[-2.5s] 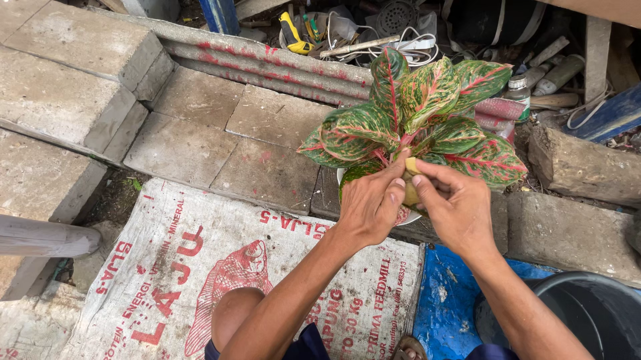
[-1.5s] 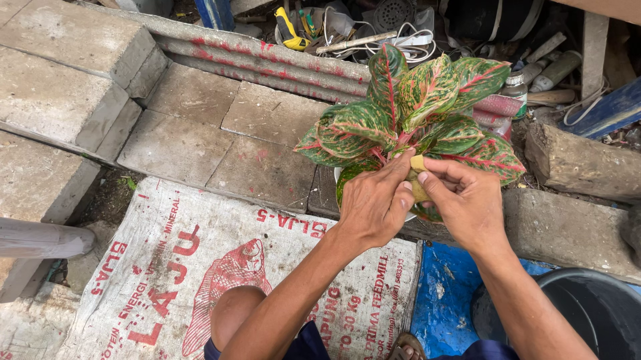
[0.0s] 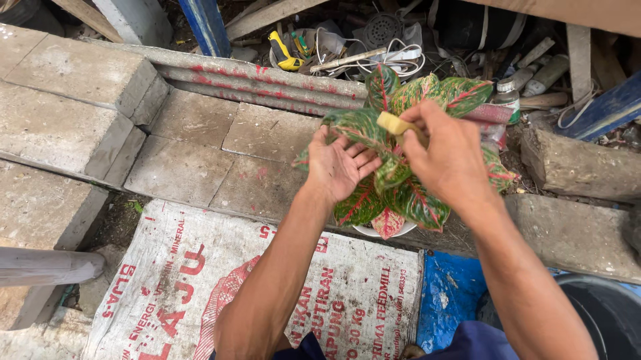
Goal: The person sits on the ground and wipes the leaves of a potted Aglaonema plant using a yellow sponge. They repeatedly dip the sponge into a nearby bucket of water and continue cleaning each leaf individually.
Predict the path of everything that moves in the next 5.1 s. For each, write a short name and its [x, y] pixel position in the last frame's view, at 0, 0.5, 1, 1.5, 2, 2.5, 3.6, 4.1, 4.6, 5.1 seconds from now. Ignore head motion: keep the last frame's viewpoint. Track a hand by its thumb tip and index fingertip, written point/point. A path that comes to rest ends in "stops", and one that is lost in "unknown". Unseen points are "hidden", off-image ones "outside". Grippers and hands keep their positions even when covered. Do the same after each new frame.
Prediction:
yellow sponge: [394, 124] [374, 156] [375, 149] [367, 147] [367, 131] [388, 142] [390, 141] [378, 133] [350, 140] [358, 128]
left hand: [325, 125]/[363, 126] [352, 152]/[374, 147] [350, 155]/[372, 143] [351, 149]/[373, 142] [331, 125]/[376, 127] [319, 113]/[378, 124] [330, 119]/[381, 127] [330, 117]/[380, 120] [316, 119]/[369, 116] [323, 110]/[380, 113]
right hand: [408, 132]/[410, 119] [389, 163]/[381, 154] [395, 151]/[390, 143] [379, 151]/[375, 148] [379, 141]/[373, 133] [402, 147]/[397, 139] [400, 153]/[396, 146] [387, 140]/[383, 129] [370, 146]/[362, 134] [368, 141]/[362, 127]

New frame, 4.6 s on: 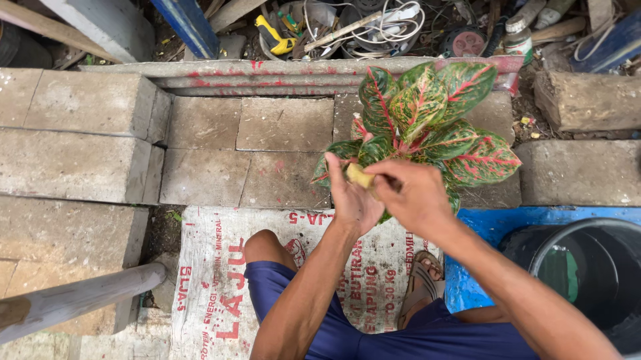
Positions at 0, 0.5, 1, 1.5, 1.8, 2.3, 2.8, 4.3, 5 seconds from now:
yellow sponge: [360, 176] [365, 167] [442, 153] [428, 146] [412, 147] [392, 136] [417, 152] [405, 166] [397, 156]
left hand: [322, 157]/[372, 138] [328, 148]/[383, 134] [407, 194]/[412, 144] [404, 139]/[413, 150] [390, 133]/[400, 140] [382, 112]/[405, 135] [392, 128]/[408, 132] [381, 131]/[399, 134] [393, 136]/[407, 137]
right hand: [379, 180]/[370, 169] [376, 178]/[369, 165] [459, 156]/[453, 143] [436, 153]/[442, 142] [415, 160]/[421, 155] [398, 156]/[396, 141] [426, 159]/[424, 150] [417, 166]/[421, 158] [409, 165]/[408, 154]

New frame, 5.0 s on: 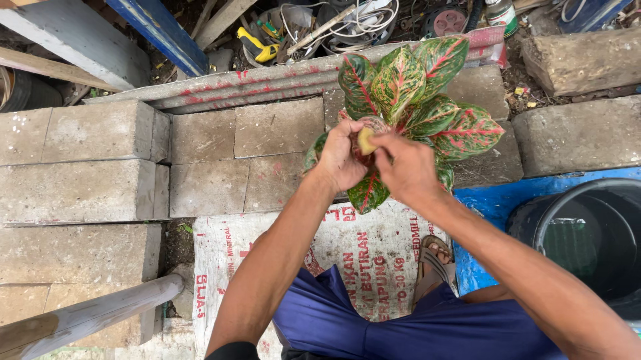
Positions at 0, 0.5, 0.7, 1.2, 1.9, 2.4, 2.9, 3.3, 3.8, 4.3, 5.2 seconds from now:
yellow sponge: [366, 140] [360, 143] [352, 157] [480, 69] [498, 64] [491, 72] [424, 203] [378, 246] [380, 208] [354, 162] [365, 151]
left hand: [362, 120]/[376, 120] [355, 122]/[368, 126] [353, 125]/[374, 128] [348, 167]/[359, 130] [354, 134]/[359, 93] [329, 145]/[344, 136] [324, 159]/[311, 137] [330, 160]/[316, 135] [342, 159]/[342, 140] [352, 175]/[351, 157] [346, 148]/[364, 149]
right hand: [379, 146]/[376, 136] [373, 150]/[368, 140] [363, 162]/[358, 150] [498, 65]/[497, 51] [515, 62]/[515, 47] [506, 73]/[507, 59] [444, 199]/[417, 195] [378, 242]/[370, 241] [385, 200]/[367, 197] [368, 172]/[362, 159] [381, 159]/[371, 147]

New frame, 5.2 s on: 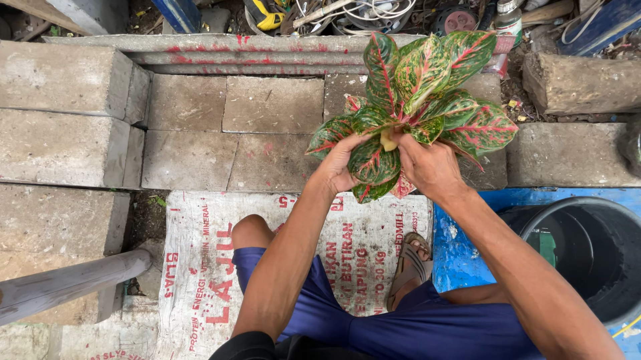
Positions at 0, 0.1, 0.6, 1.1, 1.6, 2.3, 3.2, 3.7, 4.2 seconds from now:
yellow sponge: [389, 139] [390, 140] [384, 132] [389, 128] [366, 148] [368, 166] [614, 223] hidden hidden
left hand: [367, 133]/[382, 137] [370, 136]/[380, 139] [373, 151]/[381, 129] [378, 159]/[385, 127] [351, 132]/[374, 130] [332, 128]/[379, 127] [352, 123]/[388, 119] [305, 138]/[337, 127] [331, 132]/[367, 123]
right hand: [403, 149]/[395, 136] [402, 146]/[398, 132] [396, 145]/[389, 134] [397, 142]/[395, 134] [386, 158]/[376, 149] [396, 176]/[387, 166] [630, 226]/[629, 202] [545, 264]/[547, 247] [613, 211]/[598, 205]

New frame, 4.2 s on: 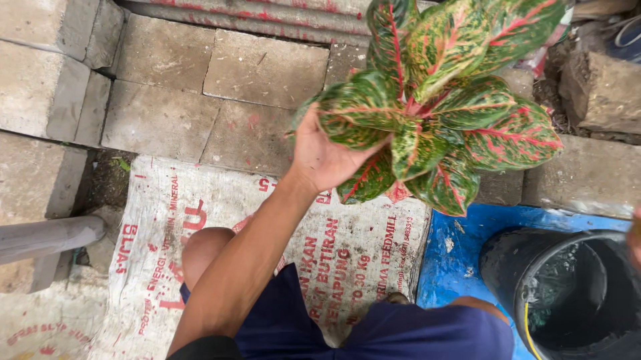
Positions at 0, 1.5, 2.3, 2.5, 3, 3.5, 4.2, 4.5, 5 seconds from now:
yellow sponge: hidden [353, 110] [348, 124] [352, 122] [333, 121] [326, 142] [319, 162] [345, 142] [321, 174]
left hand: [327, 97]/[371, 90] [318, 125]/[364, 109] [320, 118]/[364, 122] [348, 149]/[366, 125] [308, 113]/[361, 118] [289, 105]/[355, 114] [286, 104]/[356, 110] [324, 131]/[347, 113] [327, 124]/[347, 113]
right hand: [638, 220]/[620, 212] [372, 114]/[364, 101] [362, 137]/[363, 127] [365, 136]/[367, 126] [347, 147]/[342, 137] [342, 161]/[339, 151] [336, 166]/[321, 151] [361, 156]/[352, 136] [336, 185]/[331, 169]

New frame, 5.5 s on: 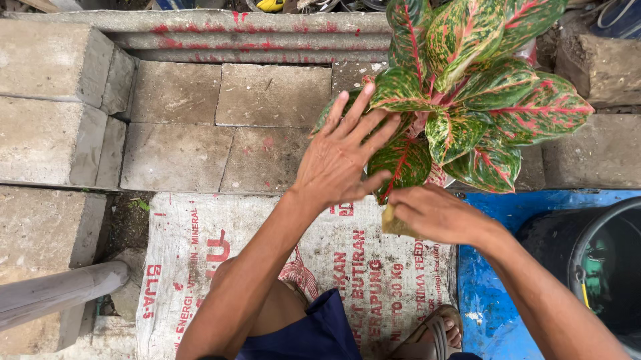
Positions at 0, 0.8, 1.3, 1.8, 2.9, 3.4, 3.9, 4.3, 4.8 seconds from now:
yellow sponge: [397, 221] [407, 97] [394, 117] [384, 134] [412, 98] [367, 115] [375, 148] [415, 179] [466, 197]
left hand: [385, 176]/[395, 118] [396, 101]/[393, 111] [370, 81]/[385, 89] [369, 83]/[390, 89] [373, 103]/[397, 96] [360, 85]/[385, 97] [387, 100]/[407, 105] [382, 88]/[415, 93] [363, 155]/[372, 110]
right hand: [395, 207]/[391, 207] [411, 120]/[423, 101] [398, 128]/[403, 112] [391, 141]/[389, 129] [414, 115]/[424, 96] [378, 138]/[374, 118] [383, 165]/[381, 149] [432, 193]/[439, 170] [482, 206]/[486, 187]

